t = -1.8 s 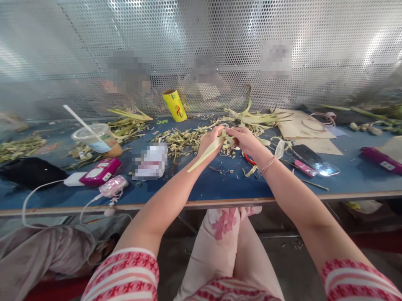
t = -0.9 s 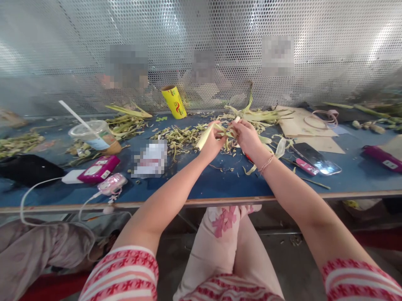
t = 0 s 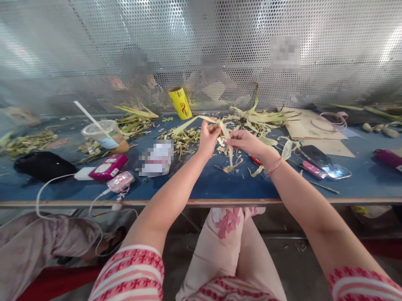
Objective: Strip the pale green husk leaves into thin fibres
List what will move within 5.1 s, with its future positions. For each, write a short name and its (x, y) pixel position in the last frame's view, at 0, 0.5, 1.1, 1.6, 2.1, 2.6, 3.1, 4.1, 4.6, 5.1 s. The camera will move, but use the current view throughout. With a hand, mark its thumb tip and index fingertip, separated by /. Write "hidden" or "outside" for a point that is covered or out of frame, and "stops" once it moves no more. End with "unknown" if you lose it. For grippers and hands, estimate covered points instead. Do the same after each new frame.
pale green husk leaf: (215, 122) (215, 124) (220, 130) (220, 131) (219, 134) (222, 132) (216, 128) (220, 131) stops
left hand: (222, 125)/(216, 118) (223, 128)/(218, 120) (230, 131)/(226, 127) (226, 135)/(226, 128) (226, 135)/(226, 129) (237, 134)/(230, 130) (222, 121)/(225, 124) (229, 135)/(229, 123) (230, 127)/(228, 124) (227, 130)/(228, 124)
right hand: (221, 143)/(227, 146) (225, 138)/(232, 144) (230, 139)/(230, 136) (228, 139)/(233, 139) (234, 130)/(232, 136) (237, 127)/(231, 128) (234, 130)/(229, 127) (226, 135)/(231, 133) (234, 132)/(225, 132) (229, 138)/(227, 141)

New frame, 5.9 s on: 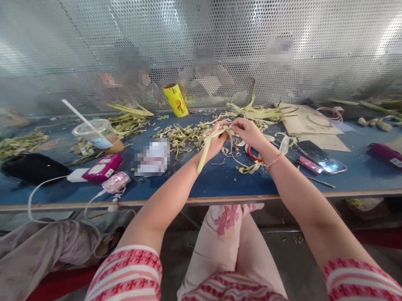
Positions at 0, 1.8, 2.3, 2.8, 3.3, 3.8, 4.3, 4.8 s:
pale green husk leaf: (217, 132) (216, 139) (215, 148) (227, 135) (226, 128) (226, 128) (221, 128) (214, 129)
left hand: (232, 130)/(228, 125) (227, 129)/(226, 131) (230, 131)/(227, 131) (233, 133)/(230, 134) (229, 124)/(229, 140) (226, 120)/(224, 126) (208, 110)/(220, 123) (199, 109)/(212, 125)
right hand: (229, 127)/(232, 130) (220, 143)/(209, 136) (219, 144)/(210, 143) (222, 135)/(216, 132) (243, 108)/(226, 121) (228, 120)/(234, 121) (227, 126)/(233, 125) (227, 134)/(229, 127)

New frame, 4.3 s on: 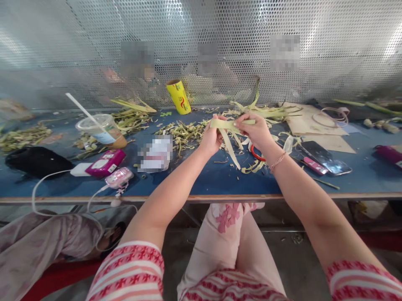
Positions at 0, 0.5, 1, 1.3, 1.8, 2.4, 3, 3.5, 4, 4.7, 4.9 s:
pale green husk leaf: (225, 126) (218, 127) (229, 130) (229, 131) (222, 131) (216, 131) (224, 129) (229, 128) (230, 130) (229, 133) (229, 134)
left hand: (213, 108)/(224, 120) (203, 106)/(216, 123) (229, 119)/(229, 127) (232, 122)/(229, 128) (219, 113)/(222, 125) (210, 111)/(216, 124) (219, 114)/(222, 124) (227, 117)/(228, 127) (238, 126)/(231, 131) (235, 126)/(227, 133) (234, 125)/(226, 132)
right hand: (232, 124)/(237, 123) (231, 132)/(233, 125) (241, 123)/(239, 117) (241, 121)/(237, 116) (239, 133)/(232, 128) (221, 143)/(212, 138) (229, 123)/(228, 129) (221, 127)/(225, 130) (229, 124)/(234, 125) (232, 131)/(231, 133) (236, 126)/(237, 126)

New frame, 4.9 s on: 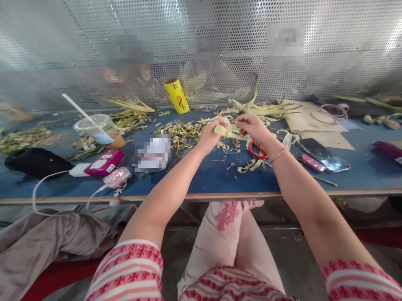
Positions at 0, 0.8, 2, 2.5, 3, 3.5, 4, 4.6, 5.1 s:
pale green husk leaf: (226, 132) (229, 136) (231, 143) (229, 129) (233, 130) (227, 132) (225, 134) (228, 133) (230, 131)
left hand: (231, 123)/(223, 130) (236, 137)/(235, 134) (243, 132)/(237, 146) (229, 121)/(226, 127) (236, 128)/(229, 132) (234, 128)/(229, 132) (228, 127)/(227, 126) (232, 129)/(229, 128) (230, 130)/(227, 124)
right hand: (233, 124)/(235, 124) (237, 119)/(226, 121) (228, 122)/(231, 127) (234, 112)/(232, 111) (253, 100)/(247, 92) (234, 120)/(232, 116) (230, 125)/(232, 122) stops

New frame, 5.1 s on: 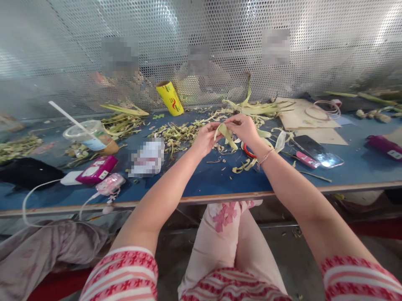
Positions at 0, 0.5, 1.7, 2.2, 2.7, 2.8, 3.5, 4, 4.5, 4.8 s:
left hand: (223, 131)/(220, 125) (221, 127)/(214, 122) (212, 130)/(212, 122) (215, 133)/(217, 124) (218, 131)/(218, 123) (220, 129)/(217, 122) (219, 130)/(217, 124) (219, 132)/(221, 127) (224, 133)/(223, 128) (221, 135)/(224, 126)
right hand: (226, 125)/(224, 125) (230, 114)/(229, 123) (230, 118)/(233, 121) (231, 122)/(233, 119) (228, 124)/(229, 119) (228, 125)/(229, 118) (227, 126)/(230, 123) (228, 126)/(229, 121) (229, 123)/(228, 118) (227, 121)/(230, 119)

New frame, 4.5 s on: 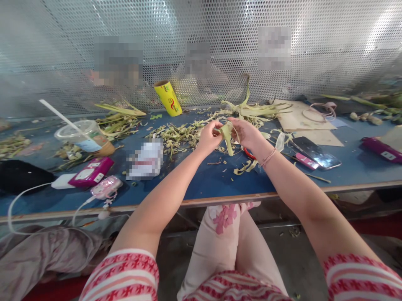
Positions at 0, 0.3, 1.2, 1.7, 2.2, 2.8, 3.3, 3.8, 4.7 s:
pale green husk leaf: (227, 134) (227, 133) (221, 135) (219, 134) (217, 132) (221, 132) (227, 129) (229, 128) (230, 127)
left hand: (225, 134)/(224, 129) (222, 136)/(224, 128) (216, 123)/(218, 127) (213, 122)/(213, 127) (206, 119)/(207, 125) (212, 119)/(212, 125) (215, 119)/(216, 125) (224, 121)/(220, 127) (229, 139)/(226, 123)
right hand: (230, 124)/(228, 119) (227, 122)/(231, 121) (224, 129)/(225, 123) (228, 132)/(220, 121) (225, 130)/(225, 126) (223, 122)/(222, 128) (231, 115)/(232, 122) (235, 112)/(235, 118) (235, 112)/(235, 119)

